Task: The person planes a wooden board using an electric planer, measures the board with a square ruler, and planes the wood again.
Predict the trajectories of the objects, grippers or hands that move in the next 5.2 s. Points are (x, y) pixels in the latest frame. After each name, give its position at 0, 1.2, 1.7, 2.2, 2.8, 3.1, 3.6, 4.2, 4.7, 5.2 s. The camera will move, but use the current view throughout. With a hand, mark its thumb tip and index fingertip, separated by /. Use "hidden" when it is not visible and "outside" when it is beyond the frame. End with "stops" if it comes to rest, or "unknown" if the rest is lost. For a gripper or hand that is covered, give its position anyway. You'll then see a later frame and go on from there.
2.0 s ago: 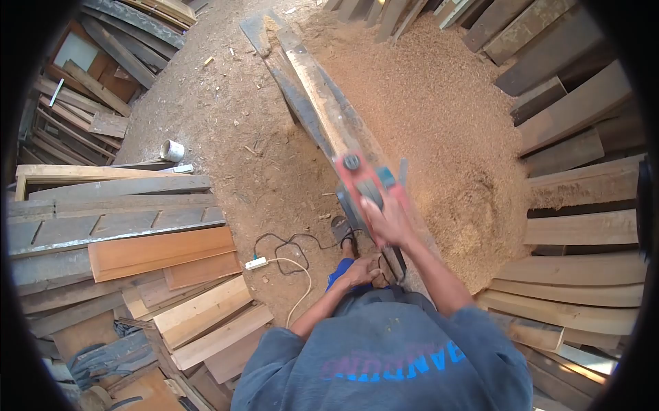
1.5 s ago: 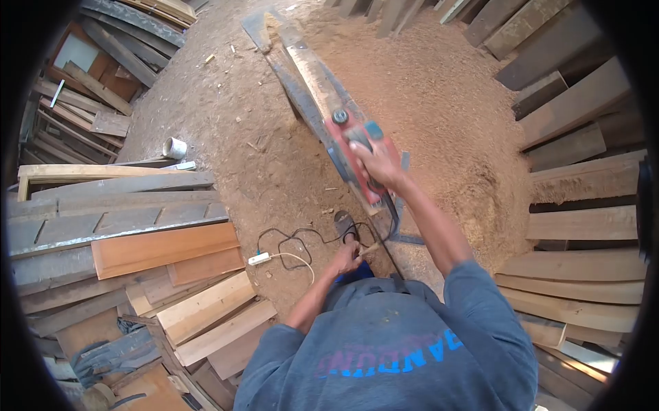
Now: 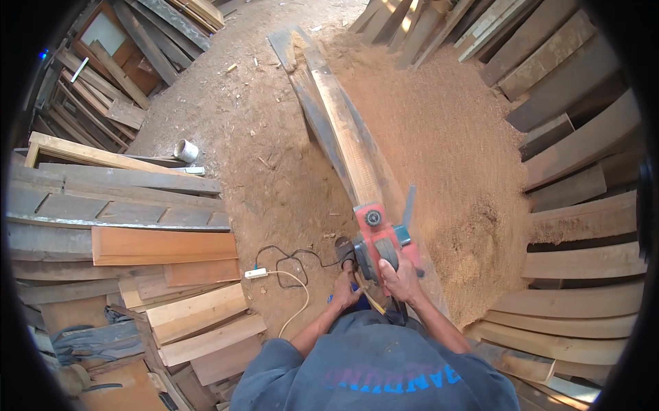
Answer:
red electric planer: (383, 247) (310, 61) (340, 120) (386, 229) (355, 150) (395, 245) (347, 121) (448, 269) (449, 326) (446, 318)
long pale wooden board: (347, 139) (290, 54) (320, 102) (353, 114) (353, 114) (353, 114) (353, 114) (358, 147) (392, 184) (379, 162)
black power cord with yellow tape: (369, 298) (322, 126) (322, 126) (361, 284) (360, 250) (358, 262) (367, 245) (390, 286) stops
left hand: (363, 287)/(351, 270) (365, 184)/(349, 178) (372, 233)/(362, 216) (354, 283)/(351, 277) (339, 263)/(336, 258) (354, 277)/(350, 271) (338, 260)/(333, 254) (384, 202)/(353, 180) (361, 233)/(344, 197) (305, 212)/(299, 180)
right hand: (381, 261)/(385, 257) (302, 39)/(305, 49) (336, 107)/(338, 115) (381, 254)/(391, 227) (350, 136)/(350, 148) (395, 267)/(402, 242) (340, 105)/(346, 122) (448, 276)/(449, 264) (449, 328)/(448, 327) (446, 325)/(446, 330)

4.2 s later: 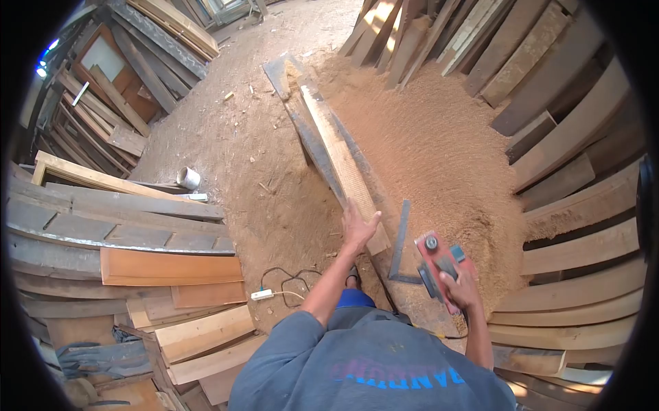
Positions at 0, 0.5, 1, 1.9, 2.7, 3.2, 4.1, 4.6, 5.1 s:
red electric planer: (441, 269) (449, 325) (447, 319) (436, 308) stops
long pale wooden board: (343, 164) (372, 191) (366, 177) (389, 168) (357, 132) (353, 173) (263, 176) (266, 167) (267, 151)
left hand: (378, 215)/(348, 197) (359, 246)/(341, 213) (306, 230)/(299, 201) (317, 195)/(306, 170) (365, 169)/(354, 167) (374, 238)/(371, 229) (288, 166)/(319, 141) (295, 158)/(329, 132) (299, 161)/(327, 138)
right hand: (442, 277)/(443, 266) (450, 328)/(449, 328) (448, 327)/(448, 331) (456, 221)/(466, 189) (433, 225)/(449, 210) (409, 248)/(400, 249) (328, 181)/(343, 133) (338, 169)/(346, 131) (328, 176)/(341, 138)

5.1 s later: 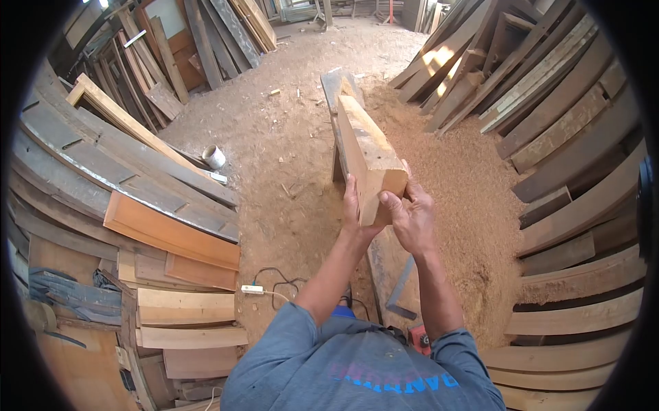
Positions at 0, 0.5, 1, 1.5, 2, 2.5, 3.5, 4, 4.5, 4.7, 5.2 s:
red electric planer: (420, 340) (420, 340) (420, 340) (420, 340) (420, 340) (420, 340) (430, 312) (384, 272) (368, 184) (363, 162) (373, 212)
long pale wooden board: (371, 156) (376, 143) (377, 140) (371, 176) (363, 171) (375, 179) (378, 182) (369, 158) stops
black power cord with yellow tape: (286, 281) (286, 281) (286, 281) (286, 281) (286, 281) (286, 281) (286, 281) (370, 314) (369, 279) (364, 258) (358, 302)
left hand: (352, 174)/(382, 161) (356, 160)/(388, 146) (359, 152)/(389, 139) (374, 232)/(387, 233) (378, 240)/(368, 227) (375, 245)/(369, 232) (371, 292)/(373, 267) (366, 321)/(367, 311) (367, 302)/(367, 299) (346, 290)/(345, 289) (340, 310)/(339, 308)
right hand: (380, 194)/(397, 165) (391, 172)/(406, 148) (395, 161)/(406, 138) (383, 262)/(407, 235) (373, 277)/(388, 269) (433, 292)/(439, 297) (443, 304)/(435, 305) (387, 278)/(384, 280) (368, 172)/(368, 185) (364, 143)/(362, 157) (373, 204)/(371, 210)

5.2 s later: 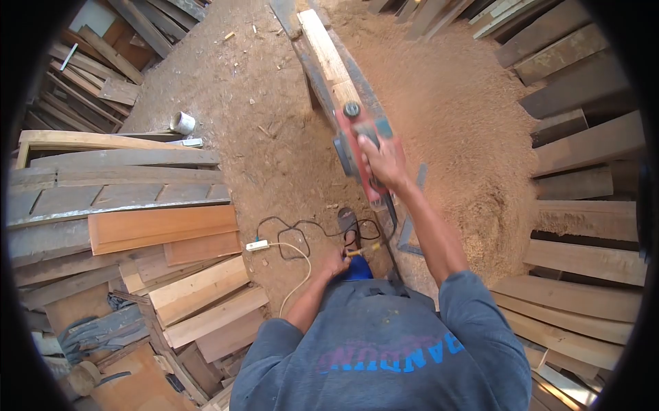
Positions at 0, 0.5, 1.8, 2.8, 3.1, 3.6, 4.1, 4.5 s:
red electric planer: (364, 149) (380, 201) (327, 64) (339, 103) (308, 48) (285, 2) (304, 30) (360, 149)
long pale wooden board: (340, 87) (340, 87) (328, 70) (295, 41) (295, 41) (287, 16) (300, 34) (315, 58)
black power cord with yellow tape: (366, 250) (369, 268) (345, 146) (369, 225) (341, 161) (316, 81) (316, 81) (379, 230)
left hand: (348, 259)/(347, 256) (352, 256)/(344, 250) (379, 210)/(365, 189) (367, 239)/(368, 232) (337, 163)/(327, 169) (353, 123)/(337, 119) (355, 129)/(341, 122) (378, 247)/(375, 239)
right hand: (361, 140)/(359, 147) (381, 214)/(382, 213) (326, 50)/(330, 66) (345, 107)/(347, 117) (315, 47)/(319, 60) outside/(295, 5) (309, 25)/(314, 40) (363, 157)/(368, 158)

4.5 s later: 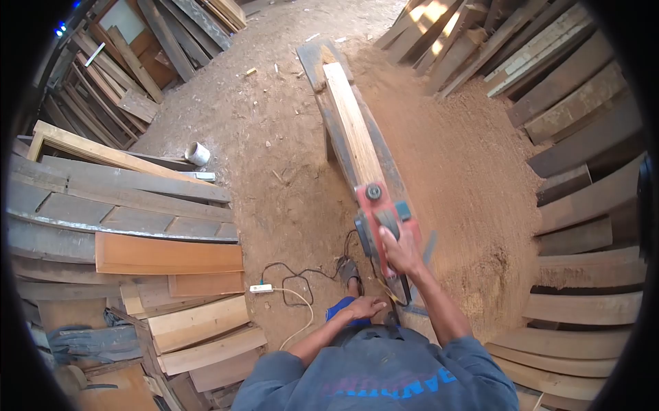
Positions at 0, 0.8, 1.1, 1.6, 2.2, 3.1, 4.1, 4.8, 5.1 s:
red electric planer: (381, 226) (373, 200) (349, 132) (324, 65) (361, 139) (383, 178) (410, 286) (369, 151) (349, 106)
long pale wooden board: (360, 149) (360, 149) (360, 149) (329, 92) (366, 172) (378, 174) stops
black power cord with yellow tape: (387, 292) (384, 289) (354, 227) (339, 143) (339, 143) (379, 278) (395, 325) (364, 248) (355, 194)
left hand: (385, 307)/(382, 299) (381, 306)/(383, 300) (356, 228)/(346, 229) (372, 193)/(357, 188) (383, 244)/(373, 230) (358, 296)/(351, 284) (385, 322)/(388, 317) (365, 257)/(358, 249) (364, 201)/(355, 208)
right hand: (381, 231)/(384, 230) (373, 197)/(375, 199) (345, 118)/(347, 127) (317, 46)/(325, 61) (358, 126)/(360, 137) (384, 164)/(380, 173) (411, 302)/(410, 299) (364, 140)/(363, 145) (344, 90)/(345, 103)

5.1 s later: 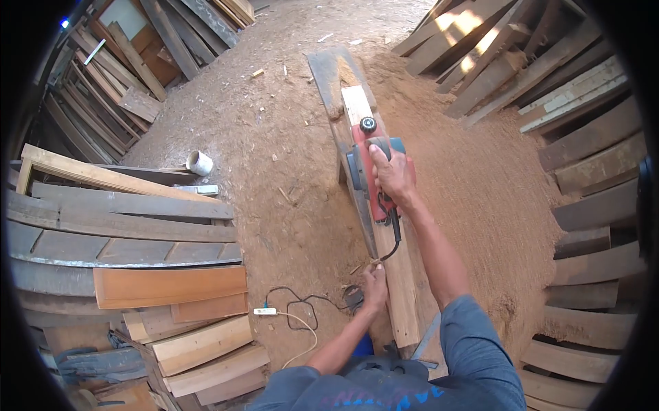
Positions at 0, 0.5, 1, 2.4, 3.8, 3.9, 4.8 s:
red electric planer: (377, 166) (352, 95) (422, 185) (442, 397) hidden hidden hidden
long pale wooden board: (390, 231) (352, 130) (353, 200) outside outside (381, 391) hidden
metal square ruler: (426, 339) (426, 339) (426, 339) (426, 339) (399, 316) (385, 304) (399, 170)
black power cord with yellow tape: (373, 263) (273, 360) (273, 360) (273, 360) (273, 360) (273, 360) hidden
left hand: (382, 267)/(370, 266) (394, 261)/(375, 251) (396, 260)/(378, 248) (399, 353)/(405, 329) (365, 329)/(368, 321) (344, 319)/(346, 313) (331, 219)/(332, 208)
right hand: (372, 146)/(371, 159) (348, 69)/(353, 87) (436, 164)/(429, 173) (445, 406)/(442, 407) (408, 354)/(430, 334) (395, 347)/(420, 327) (348, 387)/(420, 370)

